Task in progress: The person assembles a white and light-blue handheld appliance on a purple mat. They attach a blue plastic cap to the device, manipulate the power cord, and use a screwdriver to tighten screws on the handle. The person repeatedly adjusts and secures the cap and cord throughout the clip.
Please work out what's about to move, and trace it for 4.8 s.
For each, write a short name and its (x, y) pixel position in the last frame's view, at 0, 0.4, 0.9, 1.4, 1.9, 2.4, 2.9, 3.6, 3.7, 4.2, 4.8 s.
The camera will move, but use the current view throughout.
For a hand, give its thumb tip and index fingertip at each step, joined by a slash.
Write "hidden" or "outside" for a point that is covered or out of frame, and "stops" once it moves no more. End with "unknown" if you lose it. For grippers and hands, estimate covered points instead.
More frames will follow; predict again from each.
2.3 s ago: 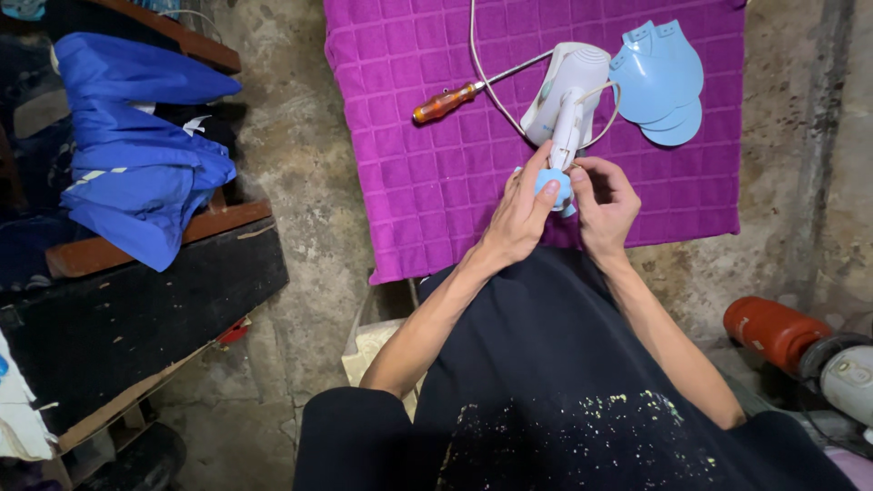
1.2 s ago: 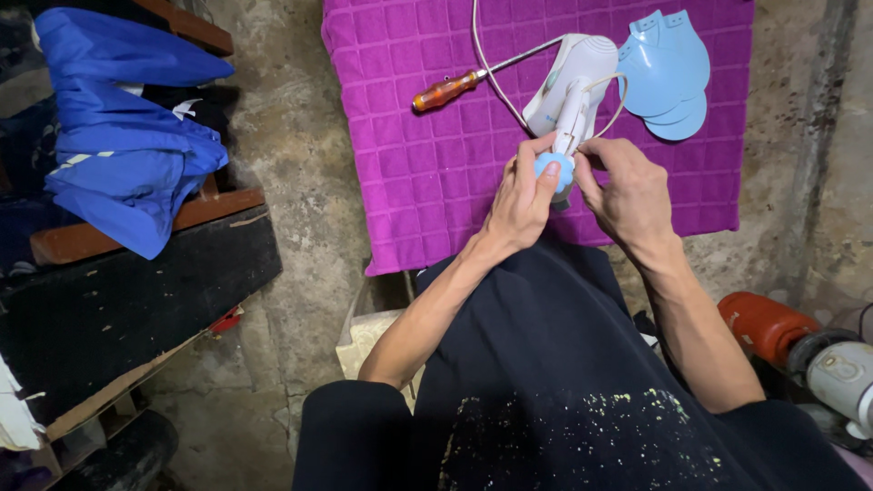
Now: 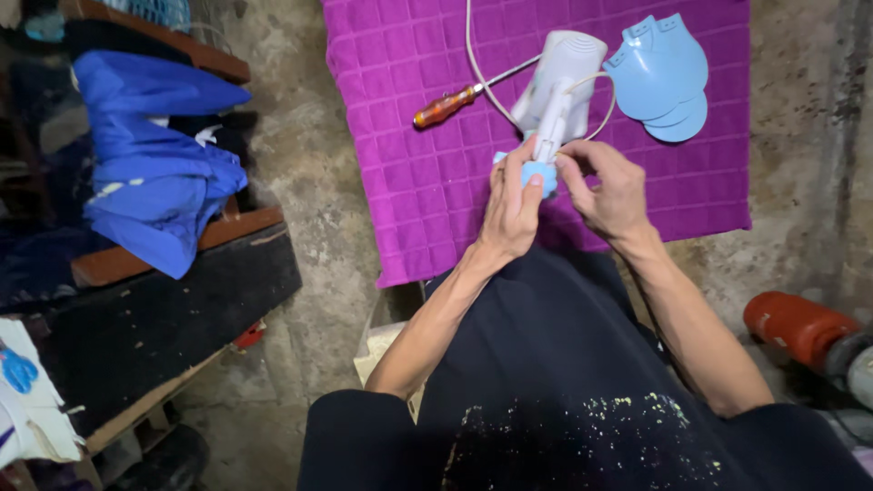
white and light-blue clip fan body with cord: (555, 112) (537, 90) (539, 88) (539, 88) (544, 92) (540, 89) (534, 89) (560, 87) (592, 80) (632, 89) (837, 107)
left hand: (537, 178)/(530, 138) (537, 173)/(524, 135) (529, 170)/(520, 131) (535, 169)/(524, 133) (542, 171)/(527, 134) (550, 169)/(529, 130) (553, 167)/(527, 130) (618, 172)/(573, 124) (645, 177)/(603, 124) (634, 168)/(635, 141) (440, 108)/(431, 85)
right hand: (561, 159)/(566, 148) (562, 141)/(560, 136) (560, 140)/(557, 135) (557, 134)/(561, 152) (568, 149)/(565, 140) (561, 126)/(555, 147) (564, 144)/(564, 134) (603, 111)/(586, 123) (645, 103)/(612, 116) (666, 111)/(643, 117) outside/(857, 90)

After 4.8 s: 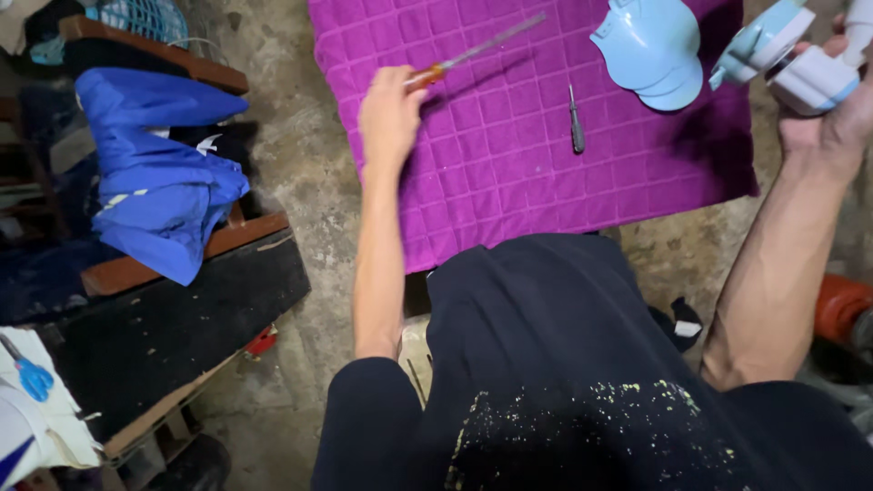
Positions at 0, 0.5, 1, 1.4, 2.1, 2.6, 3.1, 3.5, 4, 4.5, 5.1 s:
white and light-blue clip fan body with cord: (825, 61) (782, 56) (570, 44) (556, 50) (554, 49) stops
long orange-handled screwdriver: (439, 70) (362, 54) (394, 53) stops
left hand: (420, 94)/(409, 73) (370, 79)/(362, 87) (440, 76)/(423, 60) (442, 71)/(437, 69) (575, 106)/(556, 40) (572, 110)/(567, 57) (569, 108)/(568, 100) (567, 105)/(564, 102) (568, 103)/(564, 96) (562, 108)/(564, 102) (560, 102)/(561, 93)
right hand: outside/(844, 41) (834, 49)/(783, 58) (609, 69)/(580, 77) (595, 78)/(560, 88) (582, 87)/(550, 84) stops

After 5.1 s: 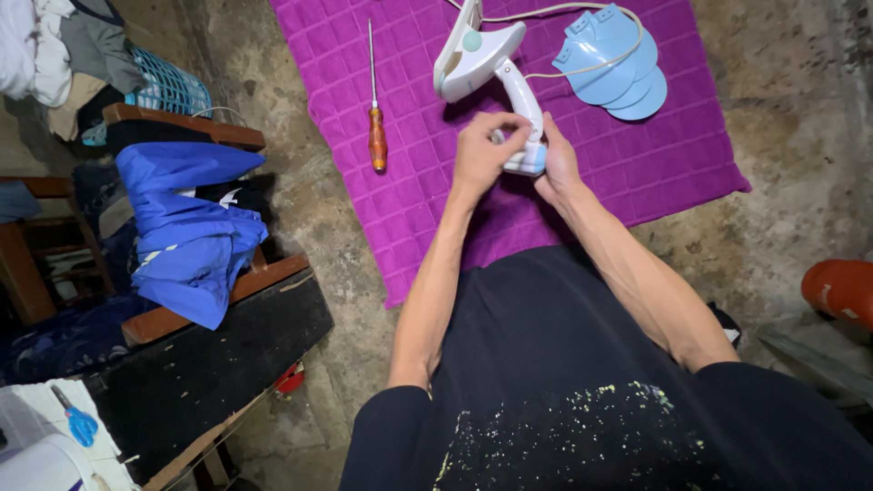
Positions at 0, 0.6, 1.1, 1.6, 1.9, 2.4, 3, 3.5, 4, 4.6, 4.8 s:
white and light-blue clip fan body with cord: (513, 83) (516, 83) (515, 82) (515, 83) (514, 84) (514, 83) (515, 85) (511, 80) (484, 84) (442, 101) (447, 99)
left hand: (525, 131)/(526, 123) (495, 122)/(509, 121) (530, 131)/(523, 126) (534, 132)/(527, 129) (533, 138)/(531, 131) (527, 136)/(525, 122) (534, 139)/(531, 133) (525, 125)/(511, 122) (508, 162)/(491, 128) (468, 147)/(443, 135) (465, 144)/(445, 134)
right hand: (549, 114)/(525, 116) (551, 113)/(520, 118) (550, 114)/(525, 116) (550, 115)/(525, 117) (550, 115)/(525, 116) (549, 114)/(526, 117) (550, 113)/(525, 119) (549, 112)/(519, 121) (521, 111)/(495, 122) (480, 114)/(452, 111) (474, 117)/(452, 135)

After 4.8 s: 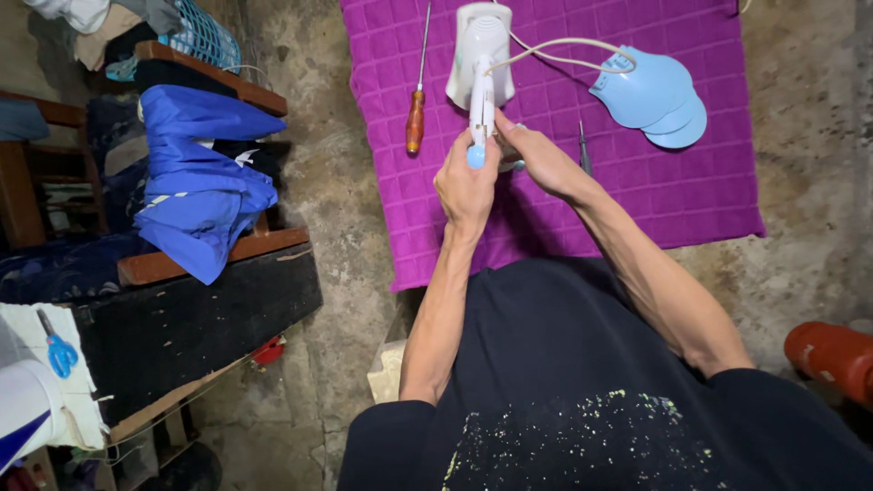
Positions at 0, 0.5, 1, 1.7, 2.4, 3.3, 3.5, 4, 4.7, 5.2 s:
white and light-blue clip fan body with cord: (482, 93) (484, 110) (486, 137) (502, 106) (490, 115) (491, 108) (482, 108) (489, 119) (482, 109) (480, 107)
long orange-handled screwdriver: (417, 93) (417, 93) (417, 93) (417, 93) (417, 93) (396, 99) (390, 91) (512, 141) (445, 175) (441, 170)
small black screwdriver: (584, 150) (584, 150) (584, 150) (630, 140) (657, 134) (551, 165) stops
left hand: (492, 140)/(473, 127) (478, 150)/(462, 138) (459, 155)/(451, 146) (468, 153)/(471, 145) (476, 166)/(489, 163) (488, 170)/(496, 169) (482, 161)/(494, 170) (494, 167)/(503, 163) (485, 156)/(487, 151) (481, 158)/(481, 152)
right hand: (506, 115)/(478, 131) (502, 131)/(495, 95) (478, 142)/(456, 124) (492, 137)/(446, 112) (662, 135)/(663, 132) (396, 142)/(396, 118) (390, 132)/(400, 112) (577, 161)/(562, 129) (516, 176)/(498, 155) (525, 183)/(504, 152)

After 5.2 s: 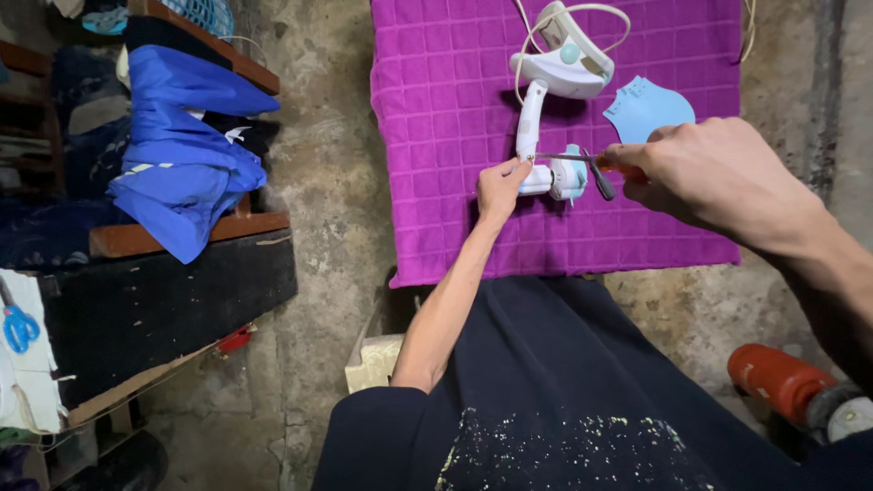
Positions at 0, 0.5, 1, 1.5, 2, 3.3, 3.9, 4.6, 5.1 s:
white and light-blue clip fan body with cord: (535, 113) (536, 114) (522, 108) (533, 86) (531, 117) (553, 106) (553, 107) (549, 103) (548, 100)
long orange-handled screwdriver: (603, 161) (607, 160) (593, 154) (579, 148) (564, 142) (663, 159) (658, 169) (657, 153) (649, 161)
left hand: (529, 164)/(525, 158) (530, 163)/(527, 157) (515, 162)/(520, 162) (513, 165)/(509, 166) (528, 166)/(523, 159) (531, 152)/(526, 139) stops
right hand: (634, 188)/(611, 156) (636, 184)/(610, 154) (569, 158)/(557, 150) (477, 149)/(482, 145) (587, 130)/(595, 100) (708, 194)/(724, 164) (702, 203)/(715, 167) (708, 185)/(700, 140) (685, 172)/(698, 187)

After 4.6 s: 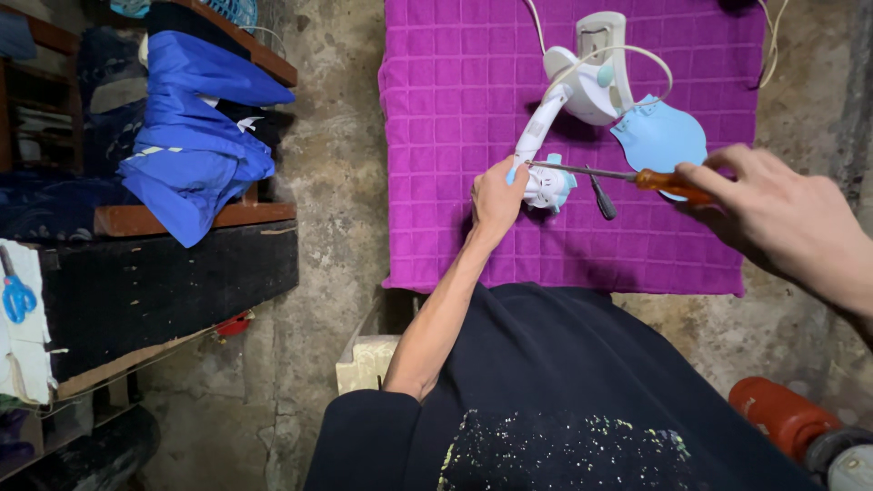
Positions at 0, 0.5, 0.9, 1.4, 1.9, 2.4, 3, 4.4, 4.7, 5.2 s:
long orange-handled screwdriver: (644, 179) (645, 183) (639, 187) (647, 197) (638, 216) (643, 216) (639, 211) (651, 197) (642, 207) (640, 207)
left hand: (525, 165)/(522, 158) (519, 163)/(519, 156) (519, 165)/(514, 156) (526, 168)/(520, 157) (523, 167)/(520, 158) (525, 170)/(523, 160) (525, 171)/(521, 162) (531, 182)/(523, 160) stops
right hand: (695, 214)/(690, 168) (681, 197)/(695, 212) (669, 210)/(681, 182) (670, 225)/(679, 192) (656, 236)/(671, 222) (666, 236)/(683, 229) (659, 212)/(678, 229) (690, 225)/(710, 199) (682, 231)/(709, 230) (676, 244)/(690, 206)

